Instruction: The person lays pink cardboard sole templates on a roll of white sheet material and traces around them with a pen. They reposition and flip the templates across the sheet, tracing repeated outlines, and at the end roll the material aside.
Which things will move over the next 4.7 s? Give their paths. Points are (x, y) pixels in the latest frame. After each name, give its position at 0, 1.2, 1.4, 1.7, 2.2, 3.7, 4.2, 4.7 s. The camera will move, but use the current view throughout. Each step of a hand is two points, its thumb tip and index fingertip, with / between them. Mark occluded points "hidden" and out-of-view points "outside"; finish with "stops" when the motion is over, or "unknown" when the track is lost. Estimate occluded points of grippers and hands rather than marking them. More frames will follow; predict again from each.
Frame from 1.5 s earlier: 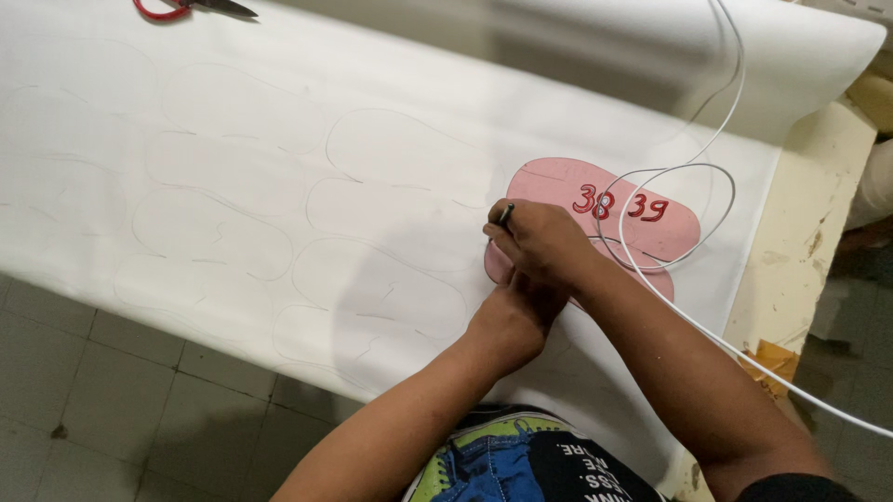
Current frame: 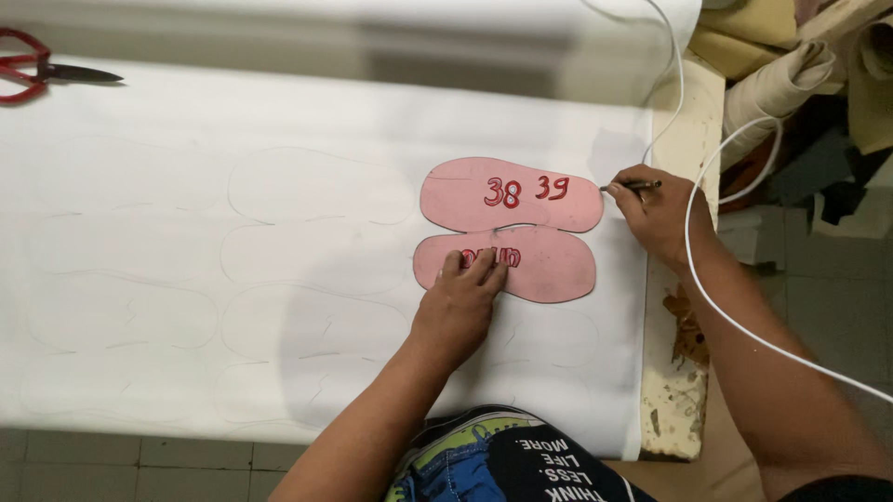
pink joined sole templates marked 38 39: (509, 227) (512, 225) (513, 228) (514, 227) (511, 227) (496, 247) (375, 270) (369, 269)
dark pen: (632, 185) (523, 303) (464, 301) (446, 303) (547, 220) (599, 265) (624, 379) (631, 481)
roll of white sheet material: (342, 230) (342, 230) (342, 230) (342, 230) (342, 230) (342, 230) (342, 230) (291, 266)
left hand: (483, 298)/(502, 261) (504, 231)/(487, 256) (501, 221)/(488, 262) (493, 230)/(487, 255) (480, 277)/(489, 261) (423, 275)/(386, 255) (303, 317)/(312, 299) (295, 315)/(304, 305)
right hand: (610, 191)/(617, 186) (505, 304)/(510, 297) (449, 304)/(448, 292) (431, 297)/(429, 287) (533, 219)/(532, 220) (584, 281)/(575, 264) (597, 384)/(594, 376) (652, 470)/(623, 458)

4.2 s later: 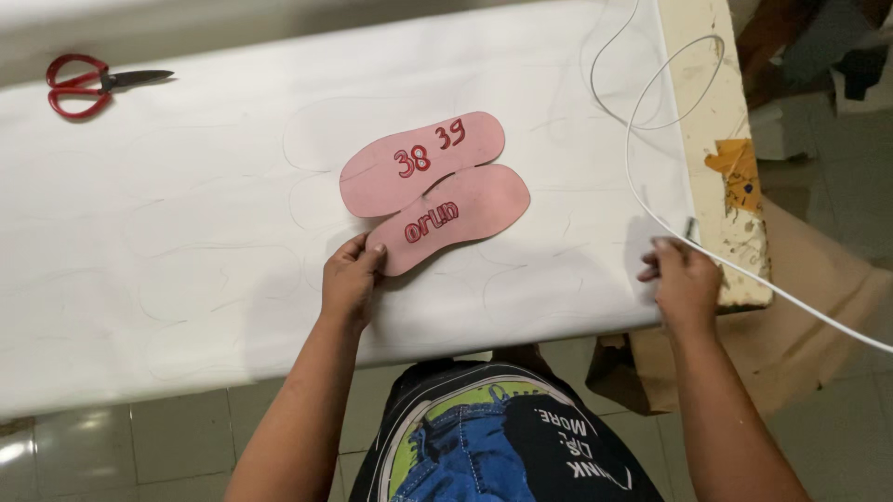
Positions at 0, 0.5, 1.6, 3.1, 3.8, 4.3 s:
pink joined sole templates marked 38 39: (434, 191) (428, 192) (427, 197) (420, 204) (370, 241) (370, 243)
dark pen: (689, 233) (716, 331) hidden (530, 276) (586, 106) (573, 113)
roll of white sheet material: (335, 188) (352, 221) (428, 278) (323, 173) stops
left hand: (381, 243)/(382, 232) (373, 245)/(377, 239) (380, 249)/(374, 240) (365, 264)/(368, 251) (316, 298)/(319, 291) (314, 298)/(319, 292)
right hand: (664, 245)/(659, 241) (735, 315)/(703, 314) (601, 475)/(593, 466) (523, 262)/(502, 268) (570, 92)/(566, 85) (553, 106)/(549, 106)

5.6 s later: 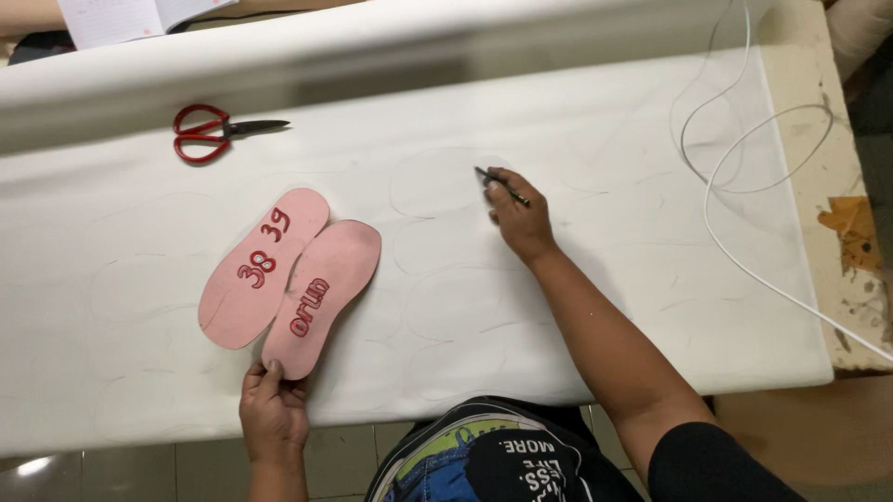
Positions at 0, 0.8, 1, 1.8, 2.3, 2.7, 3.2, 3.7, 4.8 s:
pink joined sole templates marked 38 39: (290, 280) (279, 295) (266, 296) (244, 373) (168, 375) (29, 363) outside outside outside
dark pen: (502, 187) (513, 257) (502, 271) (347, 222) (352, 277) (198, 305) (171, 312) (166, 259) (35, 302)
left hand: (273, 362)/(272, 351) (244, 374)/(251, 363) (242, 378)/(244, 367) (255, 460)/(255, 450) (184, 458)/(182, 451) (44, 444)/(42, 434) outside outside outside
right hand: (494, 185)/(488, 173) (508, 253)/(503, 242) (494, 262)/(484, 256) (338, 221)/(333, 219) (340, 278)/(336, 273) (187, 312)/(191, 295) (160, 308)/(163, 299) (154, 256)/(161, 247) (27, 307)/(32, 301)

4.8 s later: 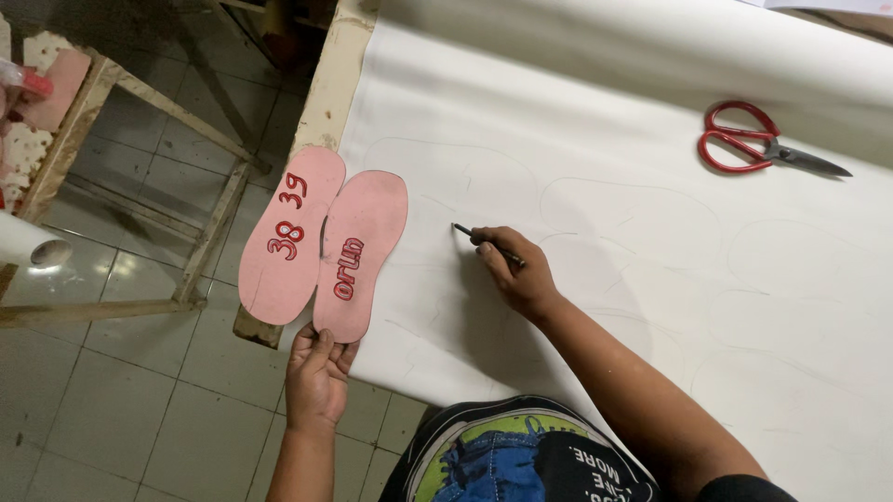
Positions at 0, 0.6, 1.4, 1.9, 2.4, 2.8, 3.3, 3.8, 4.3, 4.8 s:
pink joined sole templates marked 38 39: (322, 245) (481, 283) (704, 290) (702, 294) (668, 307) (668, 306) (751, 230) (822, 105) stops
dark pen: (488, 244) (610, 268) (786, 345) (771, 353) (734, 367) (735, 366) (868, 295) outside outside outside
roll of white sheet material: (628, 237) (628, 237) (628, 237) (628, 237) (628, 237) (628, 237) (628, 237) (628, 237) (668, 260) (683, 266)
left hand: (324, 328)/(326, 318) (404, 328)/(414, 316) unknown
right hand: (484, 248)/(476, 239) (593, 281)/(606, 259) (768, 346)/(794, 332) (756, 347)/(783, 330) (725, 356)/(738, 345) (727, 355)/(742, 344) (842, 286)/(824, 283) outside outside outside

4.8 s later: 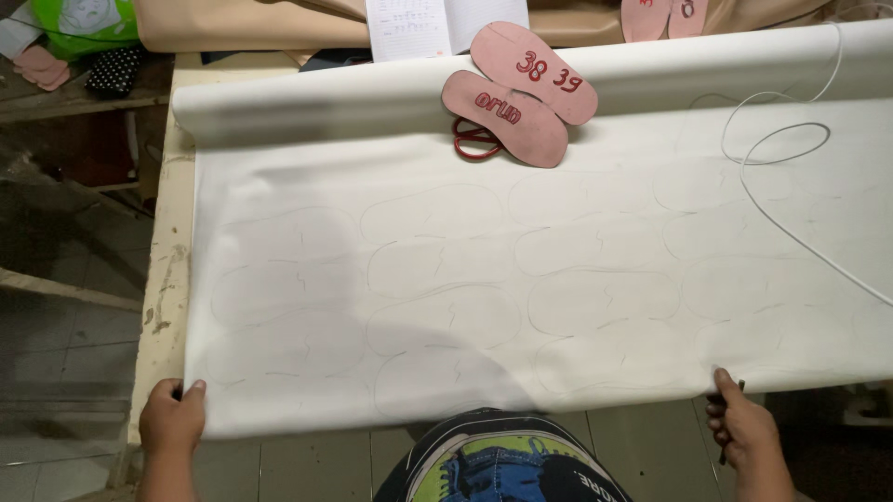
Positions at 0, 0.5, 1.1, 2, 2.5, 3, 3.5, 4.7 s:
pink joined sole templates marked 38 39: (520, 93) (520, 93) (520, 93) (520, 93) (520, 93) (520, 93) (478, 269) (476, 284)
dark pen: (731, 423) (713, 424) (724, 462) (692, 495) (670, 490) (589, 320) (551, 277) (633, 178)
roll of white sheet material: (530, 244) (525, 247) (532, 256) (511, 290) (511, 306) (509, 276) (499, 224) (471, 211)
left hand: (204, 375)/(188, 382) (135, 396)/(133, 397) (144, 421)/(137, 428) (182, 496)/outside outside (442, 380)/(438, 344) (424, 333)/(421, 315) (305, 221)/(315, 182)
right hand: (716, 364)/(709, 394) (696, 369)/(689, 395) (702, 411)/(708, 430) (661, 468)/(655, 479) (636, 477)/outside (564, 333)/(588, 309) (541, 277)/(540, 256) (625, 210)/(621, 173)

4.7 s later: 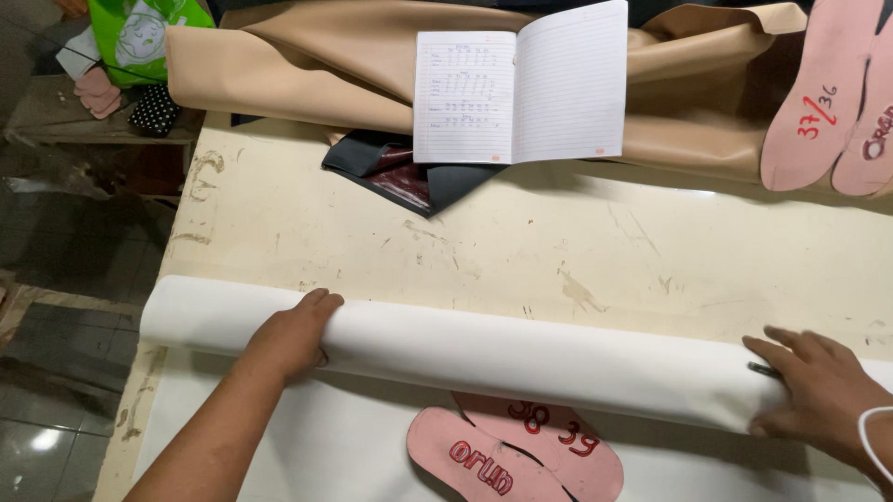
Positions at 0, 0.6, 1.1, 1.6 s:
dark pen: (765, 371) (800, 237) hidden hidden
roll of white sheet material: (523, 363) (511, 290) (513, 296) (511, 286)
left hand: (313, 357)/(337, 301) (331, 228)/(338, 206) (338, 229)/(343, 188) (349, 224)/(344, 167)
right hand: (742, 417)/(746, 352) (765, 256)/(773, 225) unknown

